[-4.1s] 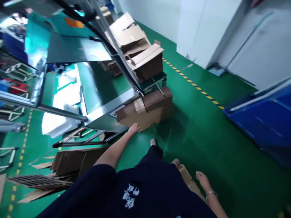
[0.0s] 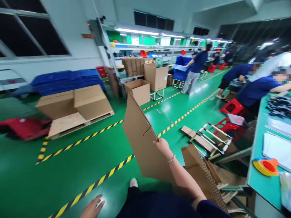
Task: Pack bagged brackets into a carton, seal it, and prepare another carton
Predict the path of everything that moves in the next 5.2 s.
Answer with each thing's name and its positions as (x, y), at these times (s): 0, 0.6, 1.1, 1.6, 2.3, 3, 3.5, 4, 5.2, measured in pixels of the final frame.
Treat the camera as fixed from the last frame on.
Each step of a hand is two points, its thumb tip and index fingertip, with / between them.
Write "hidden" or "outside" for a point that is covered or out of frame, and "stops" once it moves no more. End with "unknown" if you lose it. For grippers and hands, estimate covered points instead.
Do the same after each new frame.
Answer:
brown cardboard carton: (145, 142) (170, 100) (198, 88) (220, 98) (232, 101) (235, 100) (233, 101) (235, 109) (232, 112)
left hand: (101, 203)/(103, 198) (148, 111)/(149, 111) (173, 97)/(174, 99) (219, 89)/(218, 92) (226, 93)/(224, 94) (243, 94)/(239, 96) (238, 96)/(245, 97) (244, 105)/(251, 104) (235, 104)/(237, 105)
right hand: (155, 141)/(157, 144) (176, 108)/(177, 110) (204, 96)/(206, 98) (227, 105)/(225, 106) (240, 109)/(239, 106) (238, 103)/(232, 108) (245, 107)/(258, 109) (233, 111)/(239, 115) (242, 120)/(244, 121)

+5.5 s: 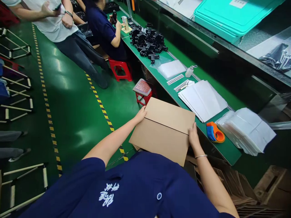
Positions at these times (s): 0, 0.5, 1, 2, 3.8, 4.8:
brown cardboard carton: (164, 129) (160, 128) (163, 129) (158, 130) (160, 129) (163, 130)
blue and orange tape dispenser: (216, 133) (216, 133) (222, 129) (164, 120) (161, 120) (191, 137)
left hand: (146, 111)/(146, 106) (145, 111)/(143, 109) (145, 109)/(145, 109) (151, 112)/(152, 116) (141, 113)/(141, 112) (167, 124)/(170, 117)
right hand: (191, 126)/(194, 120) (189, 127)/(194, 122) (222, 128)/(226, 124) (164, 128)/(159, 111) (155, 123)/(150, 114) (199, 141)/(188, 130)

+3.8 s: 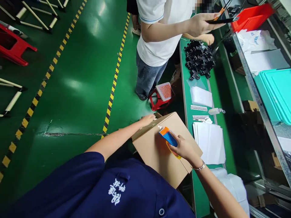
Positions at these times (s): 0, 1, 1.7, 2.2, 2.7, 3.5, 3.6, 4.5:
brown cardboard carton: (166, 148) (165, 149) (166, 147) (160, 148) (159, 144) (159, 144) (159, 144) (165, 146)
blue and orange tape dispenser: (170, 140) (192, 177) (208, 204) (187, 179) (199, 208) outside (198, 216) (188, 214)
left hand: (159, 121)/(158, 119) (175, 150)/(182, 144) (190, 177)/(198, 175) (190, 189)/(189, 186) unknown
right hand: (170, 144)/(170, 131) (195, 189)/(191, 170) outside/(206, 198) (186, 187)/(184, 173) (196, 208)/(204, 204) (182, 214)/outside (184, 214)/outside outside/(190, 216)

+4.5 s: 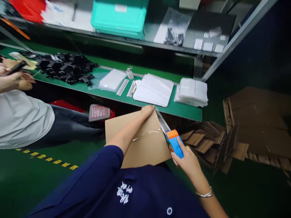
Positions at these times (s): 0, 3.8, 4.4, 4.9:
brown cardboard carton: (137, 138) outside stops
blue and orange tape dispenser: (175, 144) outside outside outside
left hand: (154, 106)/(152, 110) (118, 162)/(120, 156) (129, 185)/(131, 177) outside/(155, 210)
right hand: (176, 155)/(179, 141) outside/(150, 214) outside outside

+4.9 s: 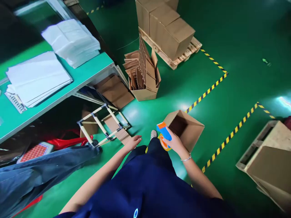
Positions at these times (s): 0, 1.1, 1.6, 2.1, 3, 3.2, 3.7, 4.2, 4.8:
brown cardboard carton: (183, 130) (172, 132) (143, 133) (81, 151) (100, 138) (99, 138) (100, 141) (62, 128) (51, 124)
blue and orange tape dispenser: (165, 136) hidden hidden (158, 125) (114, 113) (113, 110) (120, 105) (113, 103) (116, 103)
left hand: (142, 139)/(142, 137) (160, 127)/(157, 126) (119, 135)/(119, 134) (35, 161)/(42, 157) (115, 145)/(112, 136) (70, 143)/(69, 141) (54, 145)/(71, 140) (24, 175)/(51, 155) (33, 152)/(39, 150)

